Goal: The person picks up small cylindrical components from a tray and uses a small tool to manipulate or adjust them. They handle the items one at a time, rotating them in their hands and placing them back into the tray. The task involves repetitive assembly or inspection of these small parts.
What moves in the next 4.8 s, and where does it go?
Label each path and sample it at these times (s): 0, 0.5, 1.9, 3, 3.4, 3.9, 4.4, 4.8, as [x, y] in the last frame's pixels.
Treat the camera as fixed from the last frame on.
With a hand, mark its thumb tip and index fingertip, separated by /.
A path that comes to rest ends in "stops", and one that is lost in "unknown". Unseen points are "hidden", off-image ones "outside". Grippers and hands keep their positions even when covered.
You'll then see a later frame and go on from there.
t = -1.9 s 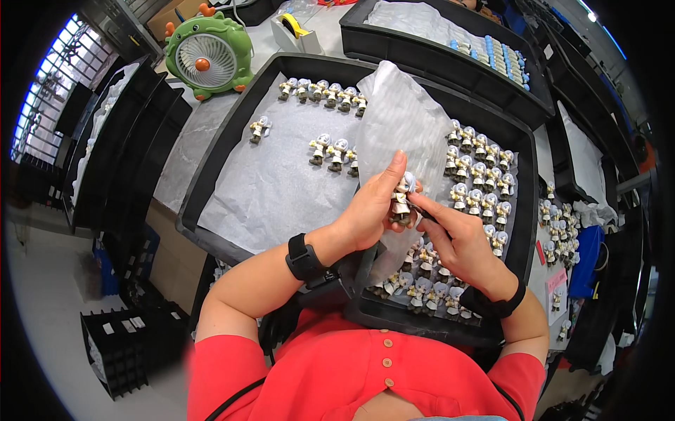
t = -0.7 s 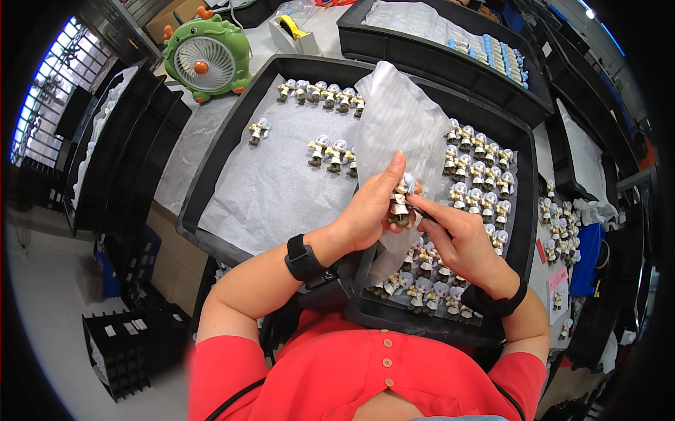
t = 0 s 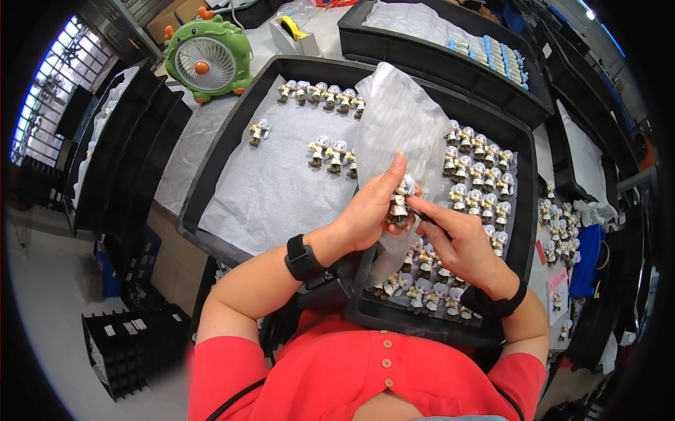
thin black hand tool: [422, 215] [422, 215] [421, 215] [421, 231] [436, 231] [439, 205] [425, 213] [426, 214]
right hand: [428, 229]/[413, 198] [428, 229]/[413, 199] [426, 226]/[412, 199] [420, 233]/[409, 206] [419, 238]/[419, 214] [434, 212]/[430, 191] [427, 220]/[420, 186] [427, 219]/[421, 184]

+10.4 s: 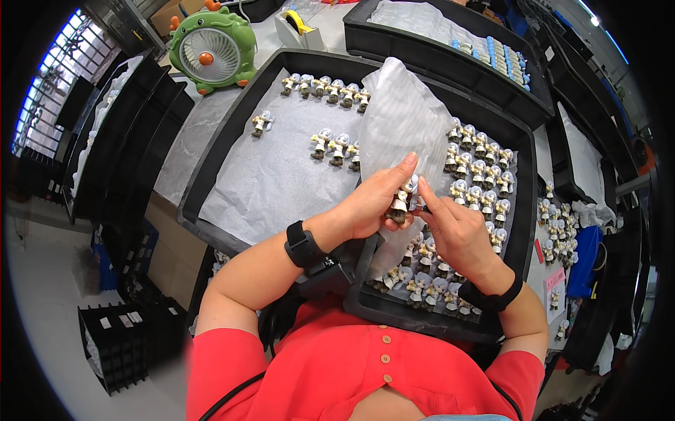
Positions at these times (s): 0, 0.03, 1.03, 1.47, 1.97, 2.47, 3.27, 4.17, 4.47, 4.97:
thin black hand tool: [424, 208] [424, 208] [424, 207] [423, 206] [423, 205] [423, 205] [423, 206] [429, 213] [418, 219] [437, 205]
right hand: [422, 216]/[421, 178] [422, 216]/[421, 178] [425, 217]/[421, 178] [424, 215]/[422, 176] [423, 215]/[421, 176] [422, 215]/[422, 176] [422, 215]/[422, 175] [421, 222]/[419, 199] [417, 223]/[414, 200] [428, 210]/[426, 187]

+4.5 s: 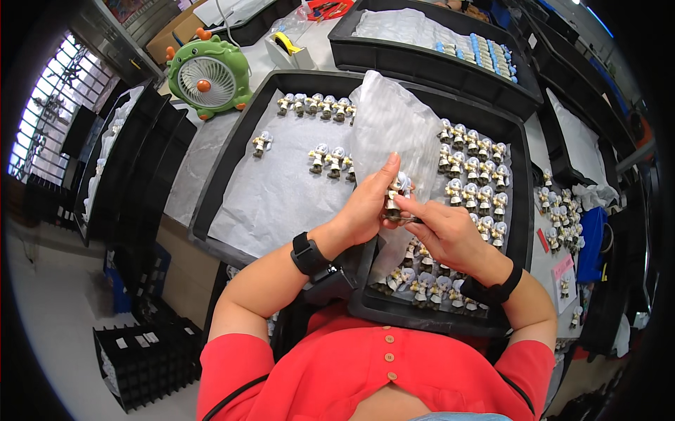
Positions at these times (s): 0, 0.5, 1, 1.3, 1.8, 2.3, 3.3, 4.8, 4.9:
thin black hand tool: [411, 220] [429, 204] [419, 198] [417, 204] stops
right hand: [412, 223]/[405, 202] [420, 210]/[417, 188] [423, 205]/[412, 177] [421, 210]/[410, 180] unknown

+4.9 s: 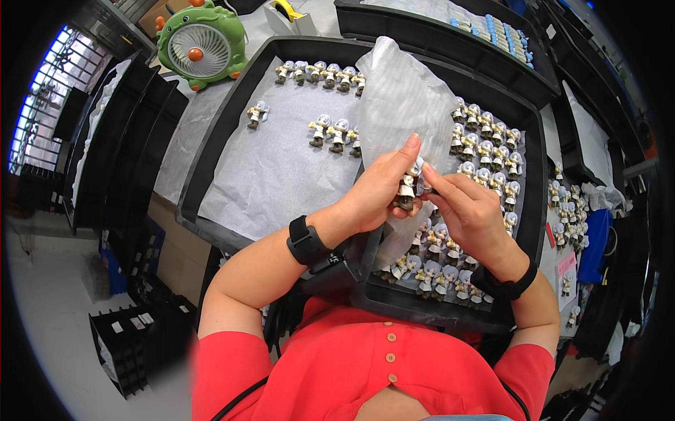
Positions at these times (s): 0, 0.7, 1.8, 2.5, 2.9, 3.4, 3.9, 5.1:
left hand: [412, 131]/[427, 178] [410, 132]/[426, 176] [402, 127]/[424, 162] stops

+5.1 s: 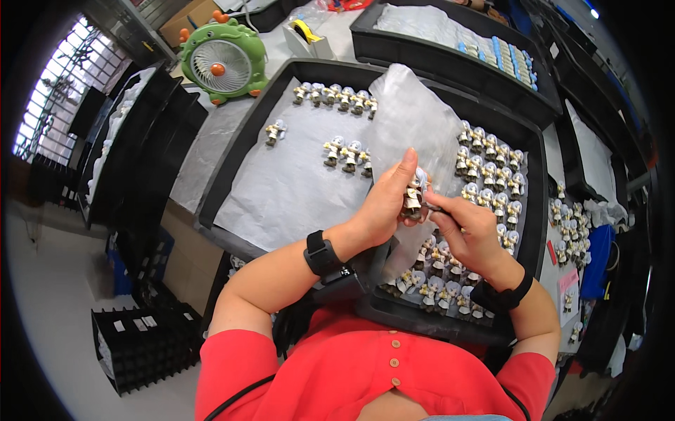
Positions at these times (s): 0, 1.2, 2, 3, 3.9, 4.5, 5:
small white and gold figurine: [415, 194] [307, 140] [316, 145] stops
thin black hand tool: [436, 208] [462, 182] [466, 184] [547, 242] hidden hidden hidden
small white and gold figurine: hidden hidden hidden [480, 257] [485, 259] [435, 193] [428, 199]
left hand: [405, 146]/[426, 178] [317, 141]/[308, 132] [322, 138]/[317, 133] [305, 133]/[296, 122] [442, 227]/[453, 210] [433, 198]/[435, 161] [430, 203]/[430, 165]
right hand: [435, 218]/[429, 195] [456, 185]/[451, 168] [458, 185]/[453, 170] [543, 243]/[546, 236] [489, 264]/[495, 242] [441, 214]/[446, 166] [423, 226]/[439, 169]

